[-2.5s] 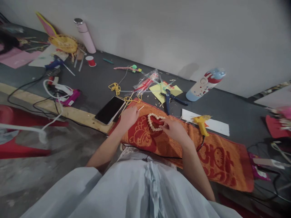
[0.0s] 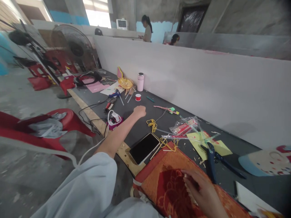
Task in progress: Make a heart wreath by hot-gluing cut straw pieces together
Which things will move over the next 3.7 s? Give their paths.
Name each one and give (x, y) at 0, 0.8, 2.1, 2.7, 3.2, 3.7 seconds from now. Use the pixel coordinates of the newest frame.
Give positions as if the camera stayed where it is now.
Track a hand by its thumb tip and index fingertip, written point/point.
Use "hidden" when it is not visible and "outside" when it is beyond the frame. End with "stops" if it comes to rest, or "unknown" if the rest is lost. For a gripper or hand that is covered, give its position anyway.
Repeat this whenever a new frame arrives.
left hand: (147, 114)/(145, 111) (180, 136)/(177, 135) (188, 154)/(181, 150) (157, 151)/(151, 137) (157, 151)/(151, 133) (157, 151)/(151, 134)
right hand: (185, 177)/(179, 174) (222, 212)/(211, 203) outside/(225, 216) outside/(222, 213) outside/(215, 210) outside/(215, 212)

